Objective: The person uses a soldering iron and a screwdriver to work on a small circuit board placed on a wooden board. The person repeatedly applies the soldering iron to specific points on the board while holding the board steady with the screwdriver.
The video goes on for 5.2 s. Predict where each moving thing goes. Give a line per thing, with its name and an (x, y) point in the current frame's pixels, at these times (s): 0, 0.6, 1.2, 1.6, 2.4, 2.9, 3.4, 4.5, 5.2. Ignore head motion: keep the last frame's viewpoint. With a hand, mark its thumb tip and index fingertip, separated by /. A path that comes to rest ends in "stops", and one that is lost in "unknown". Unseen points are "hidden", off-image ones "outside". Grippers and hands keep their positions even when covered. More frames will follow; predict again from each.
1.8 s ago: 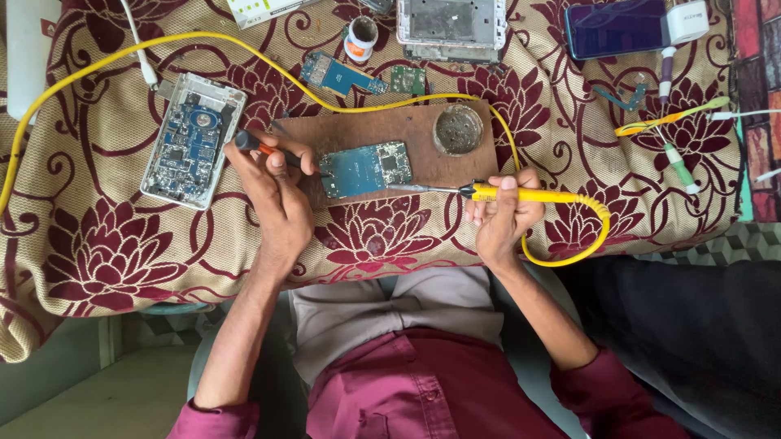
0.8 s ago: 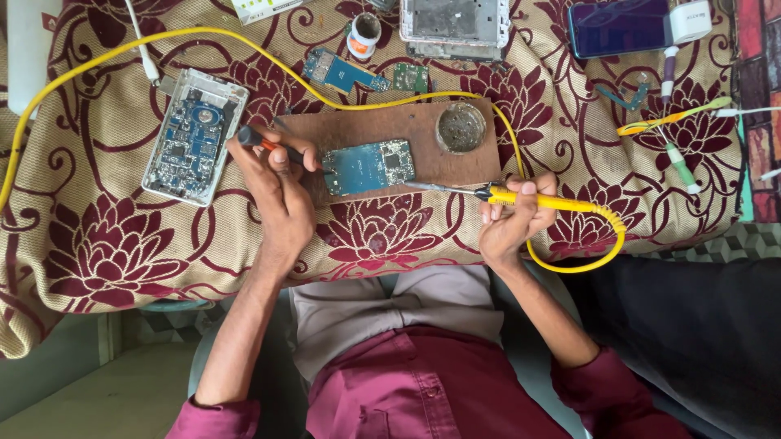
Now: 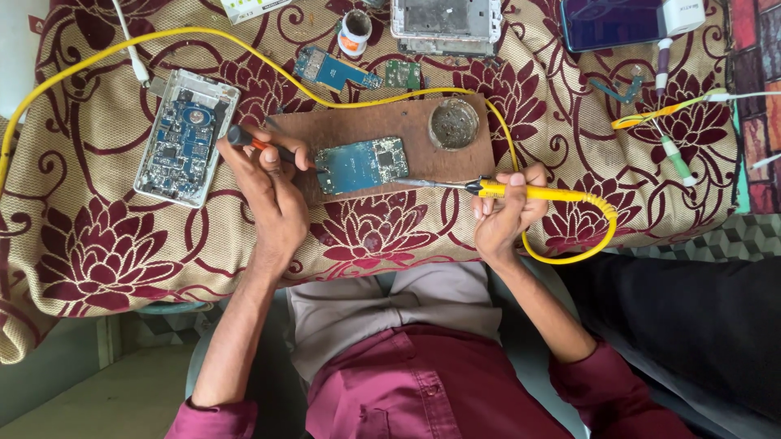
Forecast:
right hand: (518, 175)/(508, 184) (527, 184)/(517, 191) (512, 182)/(504, 191) (520, 183)/(514, 189) (520, 182)/(511, 191) (522, 182)/(511, 187) (522, 179)/(511, 186) (515, 172)/(507, 179) (513, 168)/(494, 169)

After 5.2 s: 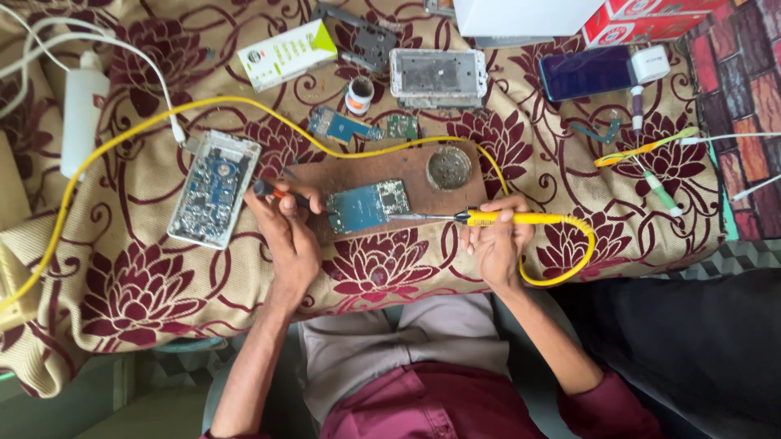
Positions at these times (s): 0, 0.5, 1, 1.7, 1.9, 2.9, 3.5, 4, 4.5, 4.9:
yellow soldering iron: (489, 217) (519, 205) (517, 212) (504, 227) (504, 226) (507, 211) (505, 204) (511, 222) (505, 231) (504, 233)
right hand: (506, 208)/(490, 209) (534, 199)/(512, 193) (537, 208)/(518, 208) (516, 220)/(516, 216) (518, 220)/(514, 215) (521, 200)/(515, 212) (522, 190)/(511, 202) (528, 213)/(526, 215) (522, 225)/(520, 225) (522, 230)/(521, 226)

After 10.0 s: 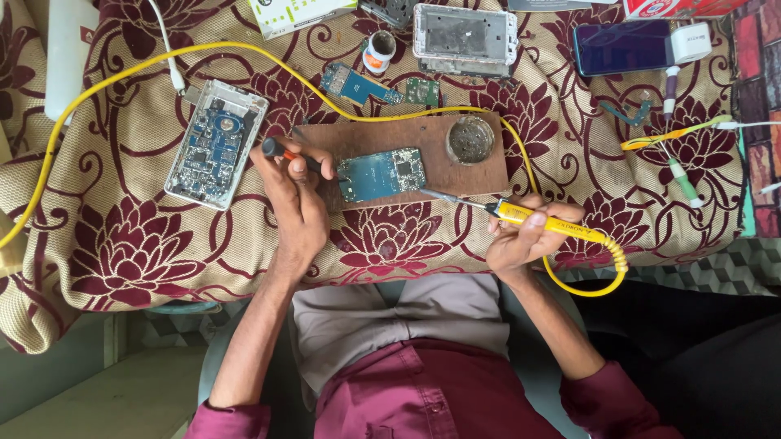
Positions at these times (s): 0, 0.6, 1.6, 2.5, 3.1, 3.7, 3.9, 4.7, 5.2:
yellow soldering iron: (516, 213) (515, 212) (515, 211) (518, 204) (523, 203) (517, 202) stops
right hand: (537, 214)/(537, 207) (536, 212)/(538, 208) (535, 209)/(536, 205) (539, 199)/(535, 199) (544, 200)/(540, 200) (536, 197)/(534, 199) stops

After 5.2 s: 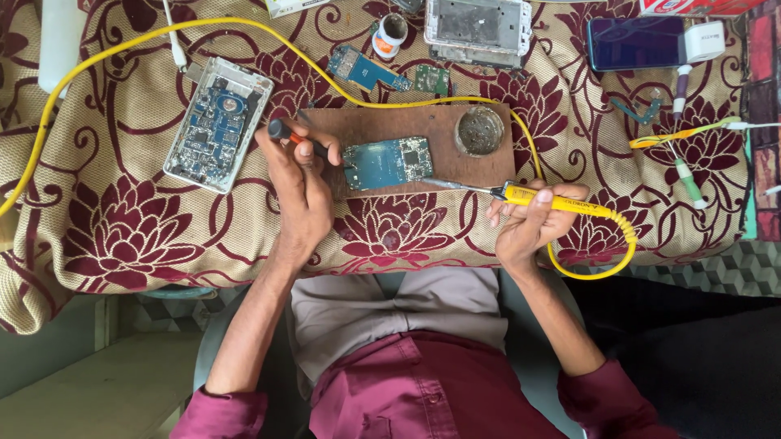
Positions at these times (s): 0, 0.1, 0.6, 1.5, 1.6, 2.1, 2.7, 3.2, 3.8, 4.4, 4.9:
yellow soldering iron: (524, 195) (522, 197) (522, 197) (521, 198) (526, 194) (524, 193) (528, 198) (525, 196) (522, 195) (518, 198) (511, 207)
right hand: (546, 191)/(542, 191) (544, 193)/(540, 193) (545, 193)/(539, 193) (547, 194)/(542, 193) (549, 193)/(545, 192) (544, 191)/(540, 189) (553, 195)/(547, 192) (548, 190)/(545, 191) (542, 190)/(540, 193) (536, 195)/(534, 195) (525, 207)/(533, 202)

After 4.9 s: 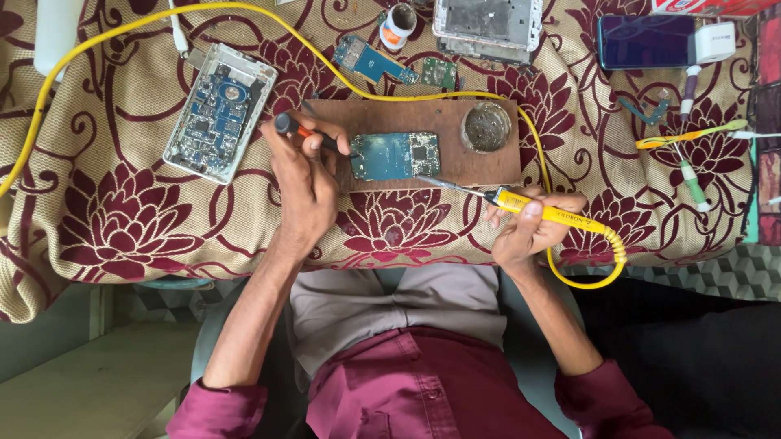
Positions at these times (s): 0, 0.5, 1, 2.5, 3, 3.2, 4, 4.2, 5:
right hand: (531, 204)/(539, 199) (537, 211)/(543, 206) (533, 217)/(543, 216) (542, 217)/(545, 212) (545, 216)/(548, 211) (540, 215)/(545, 210) stops

